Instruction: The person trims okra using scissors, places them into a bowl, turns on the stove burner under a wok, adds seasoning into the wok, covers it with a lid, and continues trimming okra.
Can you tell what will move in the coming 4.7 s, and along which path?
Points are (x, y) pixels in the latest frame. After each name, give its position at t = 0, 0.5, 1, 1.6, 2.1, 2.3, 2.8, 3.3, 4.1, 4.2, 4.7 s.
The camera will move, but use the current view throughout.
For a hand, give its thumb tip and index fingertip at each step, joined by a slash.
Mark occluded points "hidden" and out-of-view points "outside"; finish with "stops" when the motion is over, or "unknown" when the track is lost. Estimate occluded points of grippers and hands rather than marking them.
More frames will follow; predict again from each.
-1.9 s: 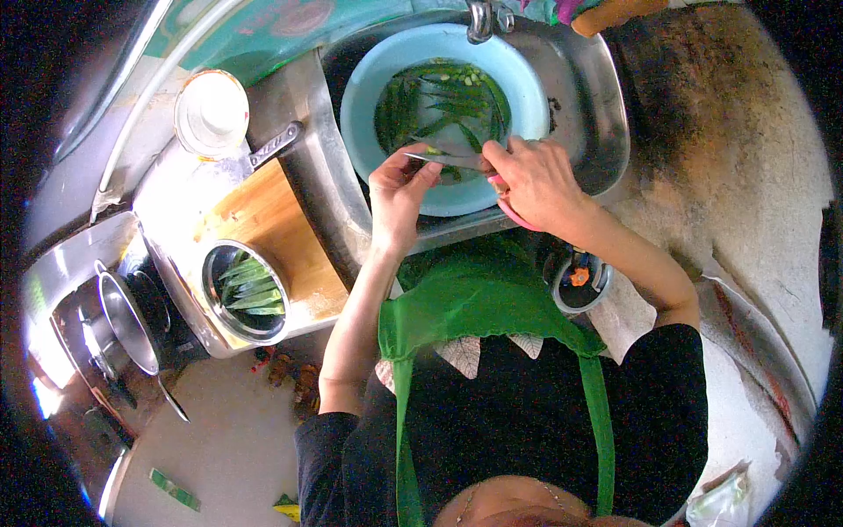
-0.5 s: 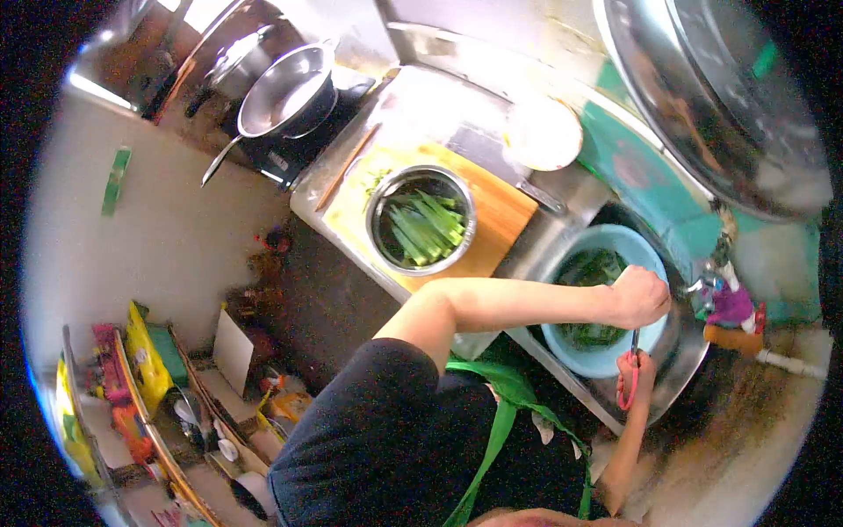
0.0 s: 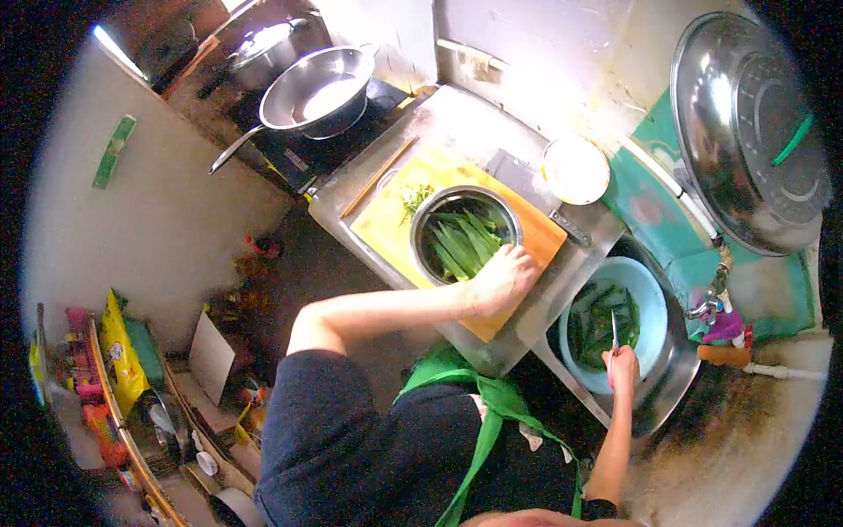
pink-handled scissors: (615, 345) (594, 348) (593, 349) hidden hidden hidden hidden hidden hidden hidden hidden
left hand: (522, 285)/(525, 278) (373, 339)/(369, 326) (246, 186)/(245, 180) (276, 125)/(274, 117) (274, 127)/(280, 119) (280, 122)/(283, 117) (284, 122)/(282, 115) stops
right hand: (609, 349)/(616, 356) (590, 350)/(602, 350) (608, 374)/(621, 373) (484, 437)/(488, 439) (388, 387)/(394, 386) (344, 365)/(349, 364) (301, 353)/(307, 349) (241, 319)/(249, 315) stops

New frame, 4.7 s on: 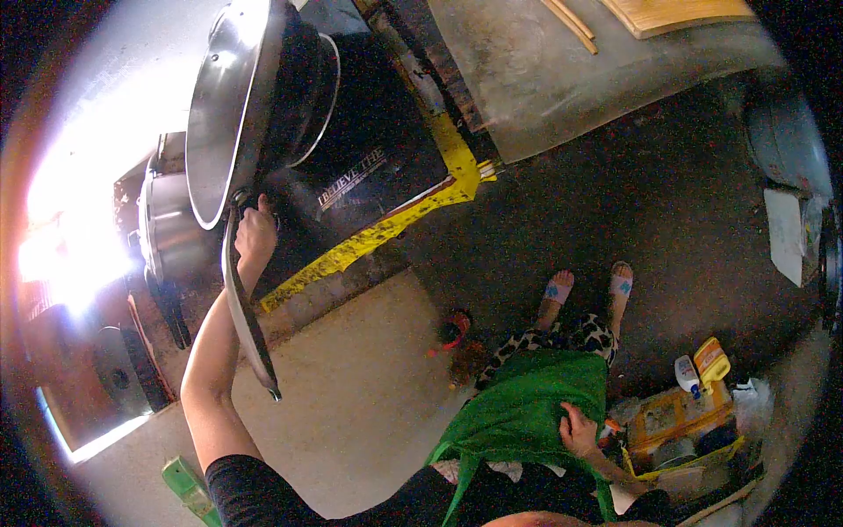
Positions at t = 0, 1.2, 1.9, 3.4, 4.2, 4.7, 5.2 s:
left hand: (263, 195)/(256, 218) (265, 195)/(257, 219) (265, 194)/(258, 215) (267, 212)/(255, 219) (267, 205)/(257, 221) stops
right hand: (565, 418)/(565, 404) (569, 416)/(568, 402) (568, 418)/(567, 405) (581, 416)/(578, 404) (579, 413)/(577, 400) stops

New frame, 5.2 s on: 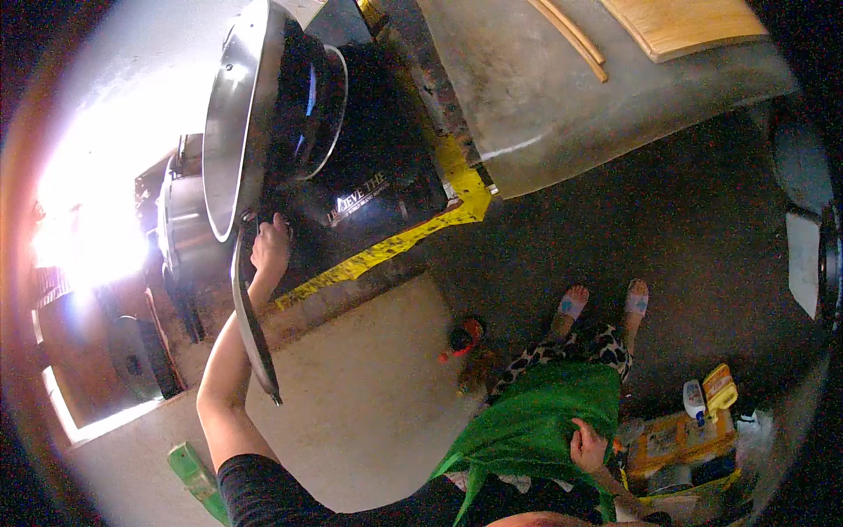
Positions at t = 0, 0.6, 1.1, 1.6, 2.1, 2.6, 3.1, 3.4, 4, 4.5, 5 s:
clear seasoning container: hidden hidden hidden hidden hidden hidden hidden hidden (197, 502) (198, 506) (169, 449)
left hand: (277, 213)/(271, 233) (278, 214)/(271, 232) (281, 214)/(270, 229) (278, 244)/(274, 218) (279, 239)/(274, 220) (280, 237)/(271, 220) (282, 237)/(271, 216) (274, 302)/(256, 284) (218, 519)/(220, 512) (207, 512)/(206, 501) (202, 473)/(217, 474)
right hand: (577, 431)/(576, 421) (578, 433)/(577, 420) (579, 434)/(577, 422) (578, 432)/(577, 420) (578, 432)/(577, 420) (581, 431)/(579, 419) (586, 433)/(586, 420) (604, 422)/(606, 408) (440, 453)/(431, 452) (205, 497)/(200, 497) (174, 463)/(165, 463)

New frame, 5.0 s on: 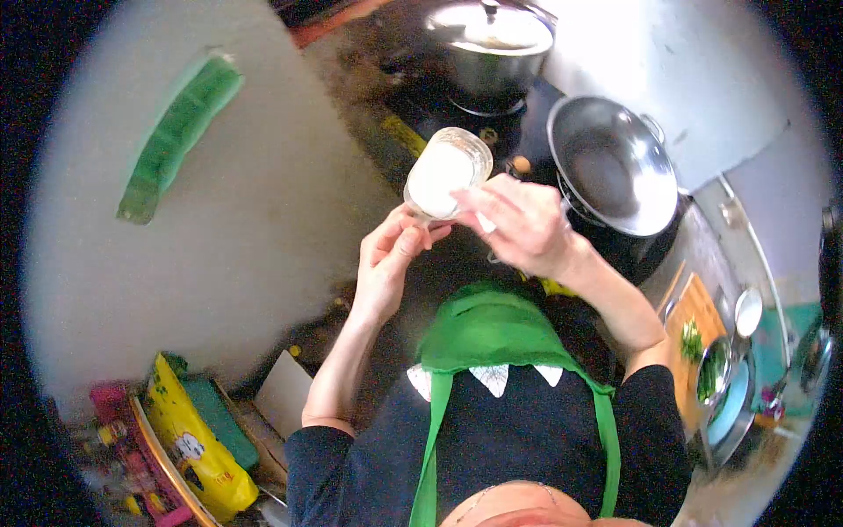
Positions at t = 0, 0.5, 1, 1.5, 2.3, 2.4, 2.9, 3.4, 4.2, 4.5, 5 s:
clear seasoning container: (447, 175) (568, 203) (600, 190) (521, 185) (496, 186) (501, 182) (514, 167) (359, 168) (164, 140) (175, 120) (175, 120)
small white spoon: (477, 213) (609, 204) (638, 192) (677, 156) (682, 182) (679, 190) (638, 145) (374, 202) hidden hidden hidden
left hand: (416, 224)/(427, 244) (531, 223)/(528, 233) (561, 195)/(566, 212) (482, 197)/(484, 225) (456, 201)/(463, 226) (460, 199)/(467, 225) (483, 182)/(489, 203) (341, 207)/(360, 215) (151, 160)/(173, 150) (167, 141)/(183, 137) (313, 167)/(316, 171)
right hand: (470, 214)/(462, 195) (624, 199)/(611, 207) (672, 194)/(660, 197) (705, 170)/(697, 167) (703, 190)/(696, 188) (696, 195)/(688, 194) (681, 159)/(673, 157) (390, 238)/(373, 166) (519, 285)/(517, 253) (575, 312)/(580, 286) (676, 390)/(689, 382)

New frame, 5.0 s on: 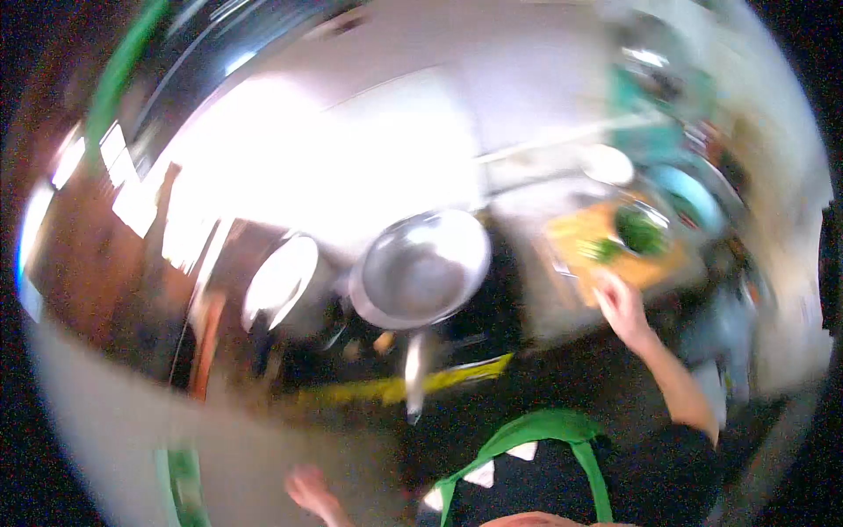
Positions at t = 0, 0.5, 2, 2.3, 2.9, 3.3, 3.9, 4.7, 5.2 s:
pink-handled scissors: hidden (674, 209) (674, 209) (674, 209) (674, 209) (674, 209) (669, 199) (686, 178) (675, 164)
steel wok lid with green handle: (649, 59) (622, 45) (638, 147) (466, 227) (411, 267) stops
left hand: (290, 475)/(294, 475) (496, 338)/(499, 346) (585, 442)/(590, 439) (556, 455)/(560, 452) (540, 465)/(546, 463) (543, 411)/(548, 411) (681, 184)/(680, 187) (664, 176)/(662, 177) (665, 163)/(662, 164)
right hand: (600, 290)/(598, 274) (676, 65)/(674, 65) (636, 104)/(633, 102) (458, 181)/(446, 180) (391, 272)/(389, 266) (608, 178)/(609, 160) (678, 201)/(669, 191) (690, 177)/(684, 175) (681, 162)/(678, 157)

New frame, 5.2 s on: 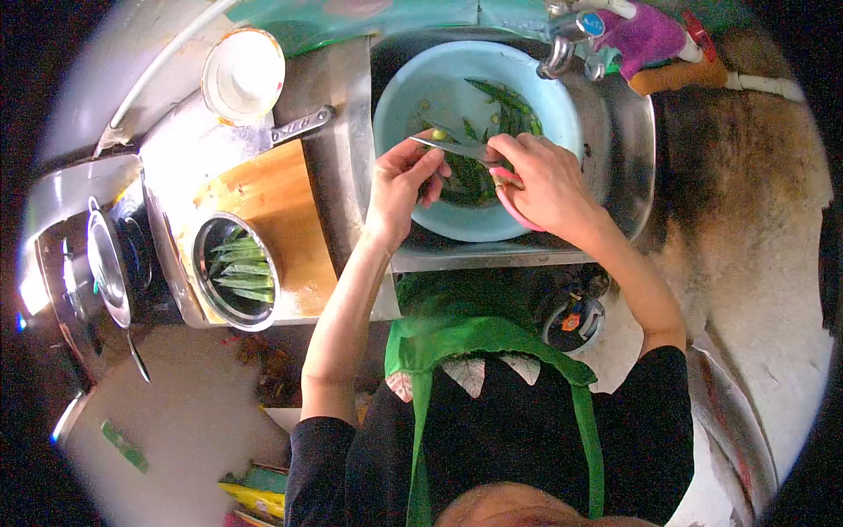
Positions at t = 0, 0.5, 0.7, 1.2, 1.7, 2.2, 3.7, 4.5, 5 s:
pink-handled scissors: (482, 158) (488, 170) (492, 176) (529, 163) (548, 169) (541, 170) (501, 174) (498, 159) (523, 160)
green okra pod: (432, 155) (428, 181) (432, 185) (449, 188) hidden hidden hidden hidden hidden
left hand: (437, 148)/(442, 135) (441, 162)/(448, 160) (449, 166)/(455, 169) (460, 163)/(472, 150) (261, 240)/(262, 232) (444, 119)/(425, 119) (464, 157)/(465, 165) (453, 147)/(466, 144) (463, 138)/(484, 144)
right hand: (502, 172)/(501, 153) (498, 182)/(504, 173) (505, 185)/(508, 177) (528, 174)/(532, 178) (548, 176)/(546, 184) (545, 179)/(544, 187) (515, 184)/(519, 179) (520, 171)/(516, 154) (516, 176)/(521, 178)

